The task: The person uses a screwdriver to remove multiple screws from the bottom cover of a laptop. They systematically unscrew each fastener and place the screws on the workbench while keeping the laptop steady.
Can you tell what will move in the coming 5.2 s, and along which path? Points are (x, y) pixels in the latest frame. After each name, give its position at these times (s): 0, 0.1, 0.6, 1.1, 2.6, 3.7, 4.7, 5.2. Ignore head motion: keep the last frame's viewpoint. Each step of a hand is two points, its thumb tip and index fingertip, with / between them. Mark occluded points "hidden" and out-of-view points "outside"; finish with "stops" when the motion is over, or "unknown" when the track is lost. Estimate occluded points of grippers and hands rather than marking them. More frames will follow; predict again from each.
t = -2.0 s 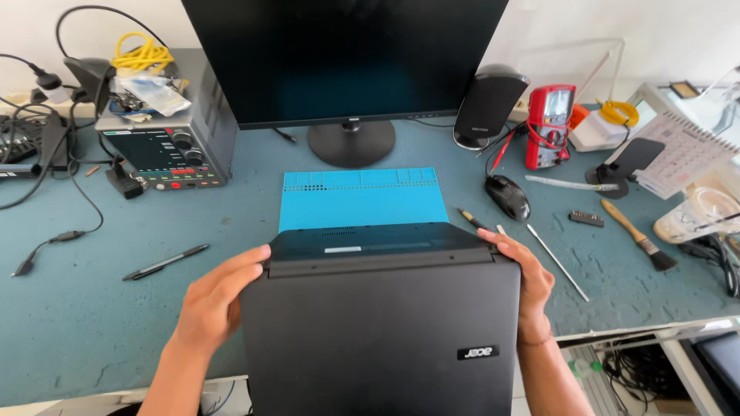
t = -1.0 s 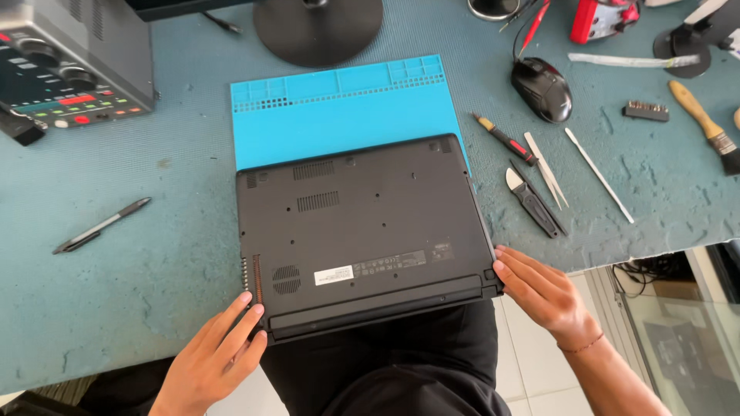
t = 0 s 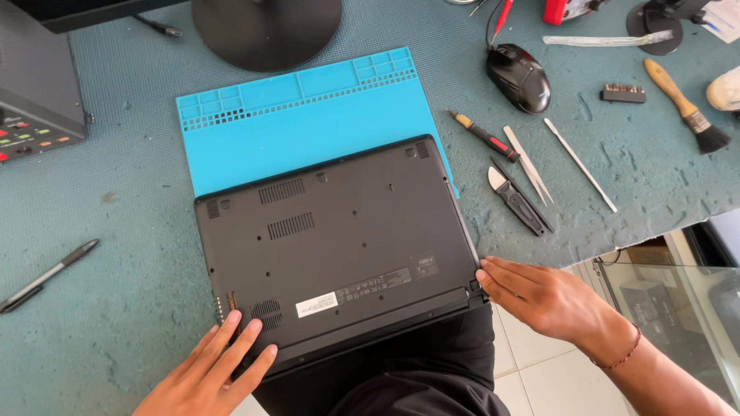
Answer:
black and red screwdriver: (486, 136) (486, 136) (486, 136) (486, 136) (467, 94) (450, 92) hidden hidden
left hand: outside/(277, 344) outside/(273, 343) (253, 356)/(267, 348) outside/(270, 341) (439, 155)/(426, 138) (434, 156)/(426, 142) (448, 186)/(420, 143) (448, 187)/(424, 148)
right hand: (494, 288)/(483, 277) (494, 290)/(484, 277) (485, 296)/(476, 275) (485, 219)/(478, 211) (444, 101)/(454, 68) (434, 109)/(447, 89) (442, 114)/(456, 117) (442, 121)/(452, 119)

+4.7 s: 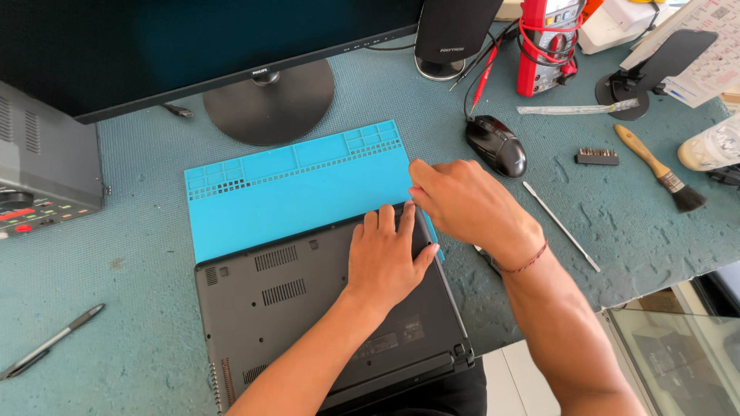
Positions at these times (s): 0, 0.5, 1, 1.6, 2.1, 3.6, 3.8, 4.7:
black and red screwdriver: hidden hidden (423, 193) (426, 185) (428, 178) (420, 180) (426, 177) (434, 179)
right hand: (421, 189)/(434, 191) (422, 194)/(431, 192) (420, 201)/(422, 179) (426, 188)/(439, 185) (435, 190)/(430, 169) (423, 173)/(433, 176) (426, 185)/(425, 167) (432, 187)/(434, 167)

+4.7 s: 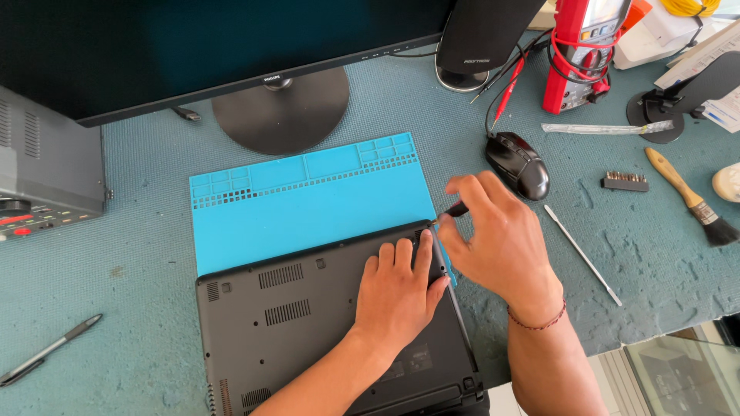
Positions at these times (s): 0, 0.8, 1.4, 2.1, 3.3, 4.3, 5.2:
black and red screwdriver: (454, 211) (461, 210) (470, 217) (415, 358) (401, 377) (399, 361) (354, 235)
left hand: (446, 276)/(425, 232) (445, 277)/(425, 233) (403, 276)/(394, 251) (336, 408)/(340, 402) outside/(334, 409) (340, 403)/(343, 393) (317, 286)/(321, 261)
right hand: (450, 215)/(453, 194) (455, 204)/(466, 199) (471, 196)/(483, 199) (426, 337)/(439, 341) (410, 363)/(425, 364) (402, 347)/(420, 350) (356, 225)/(369, 225)

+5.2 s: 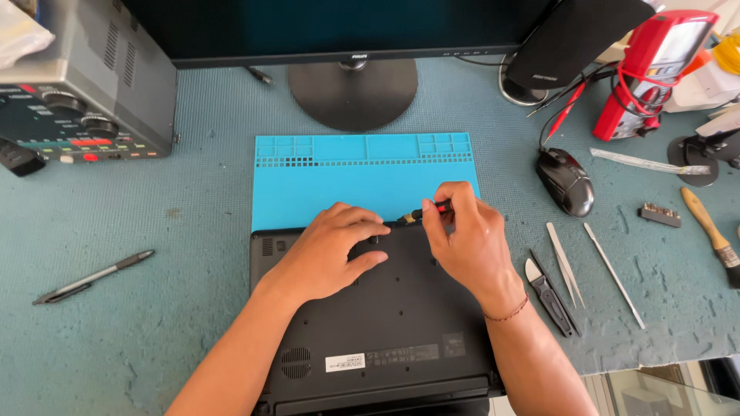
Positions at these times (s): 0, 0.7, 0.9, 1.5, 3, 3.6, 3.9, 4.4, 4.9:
black and red screwdriver: (424, 213) (406, 220) (401, 223) hidden (407, 214) stops
left hand: (380, 255)/(383, 234) (378, 269)/(384, 236) (380, 269)/(385, 236) (380, 269)/(384, 236) (381, 269)/(386, 237) (380, 269)/(386, 237) (380, 268)/(385, 237) (376, 271)/(384, 241) (371, 275)/(377, 245)
right hand: (428, 203)/(441, 206) (404, 211)/(415, 221) (403, 216)/(414, 227) (401, 210)/(410, 224) (404, 215)/(405, 210) (406, 208)/(411, 209) (405, 210)/(414, 208) (403, 219)/(403, 212) (404, 209)/(408, 207)

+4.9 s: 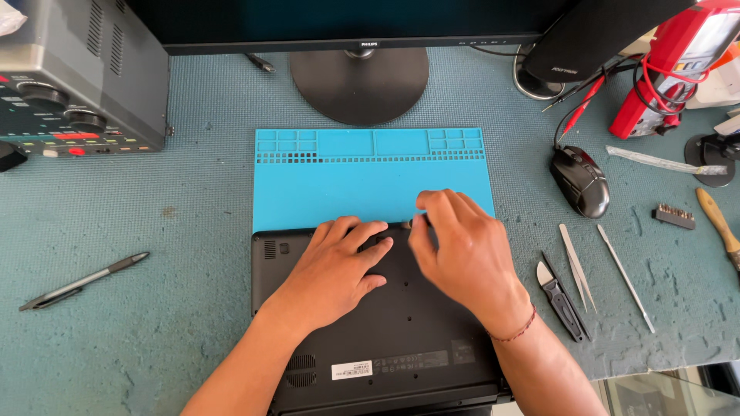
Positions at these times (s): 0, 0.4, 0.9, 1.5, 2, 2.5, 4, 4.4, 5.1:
black and red screwdriver: (417, 221) (413, 223) (418, 216) (419, 222) (420, 223) (420, 225) (447, 209) (437, 208) (420, 216)
left hand: (379, 280)/(386, 248) (378, 279)/(387, 247) (379, 280)/(386, 248) (380, 280)/(385, 249) (379, 280)/(385, 248) (380, 280)/(386, 248) (381, 250)/(379, 236) (372, 233)/(374, 233) (373, 229)/(378, 230)
right hand: (418, 214)/(422, 212) (409, 225)/(409, 214) (412, 216)/(417, 212) (421, 214)/(419, 204) (406, 221)/(417, 205) (421, 222)/(415, 215) (464, 192)/(470, 192) (453, 194)/(459, 194) (434, 206)/(437, 207)

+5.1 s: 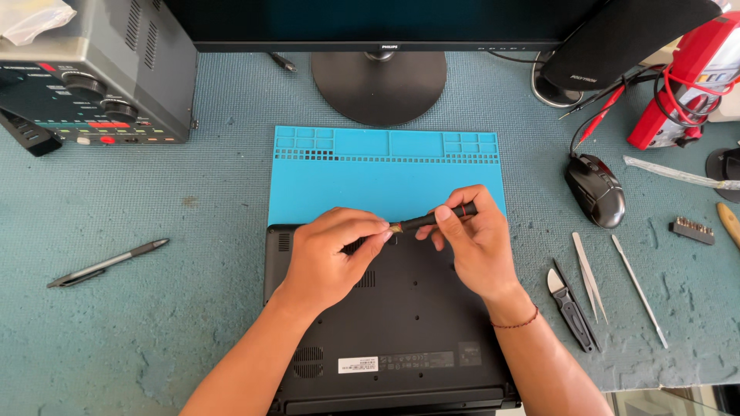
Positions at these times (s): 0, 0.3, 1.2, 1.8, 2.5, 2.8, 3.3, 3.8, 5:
black and red screwdriver: (431, 218) (429, 222) (422, 228) (354, 219) (318, 220) (315, 220) stops
left hand: (385, 229)/(390, 230) (383, 238)/(388, 236) (368, 244)/(376, 232) (300, 275)/(301, 232) (300, 274)/(304, 233) (301, 275)/(303, 232) (303, 274)/(302, 236) (304, 270)/(301, 232) (305, 268)/(300, 226)
right hand: (446, 209)/(449, 211) (442, 210)/(446, 211) (435, 219)/(443, 220) (352, 211)/(368, 210) (307, 214)/(327, 212) (298, 216)/(327, 219) (298, 222)/(320, 235) (287, 231)/(314, 219) (303, 227)/(314, 213)

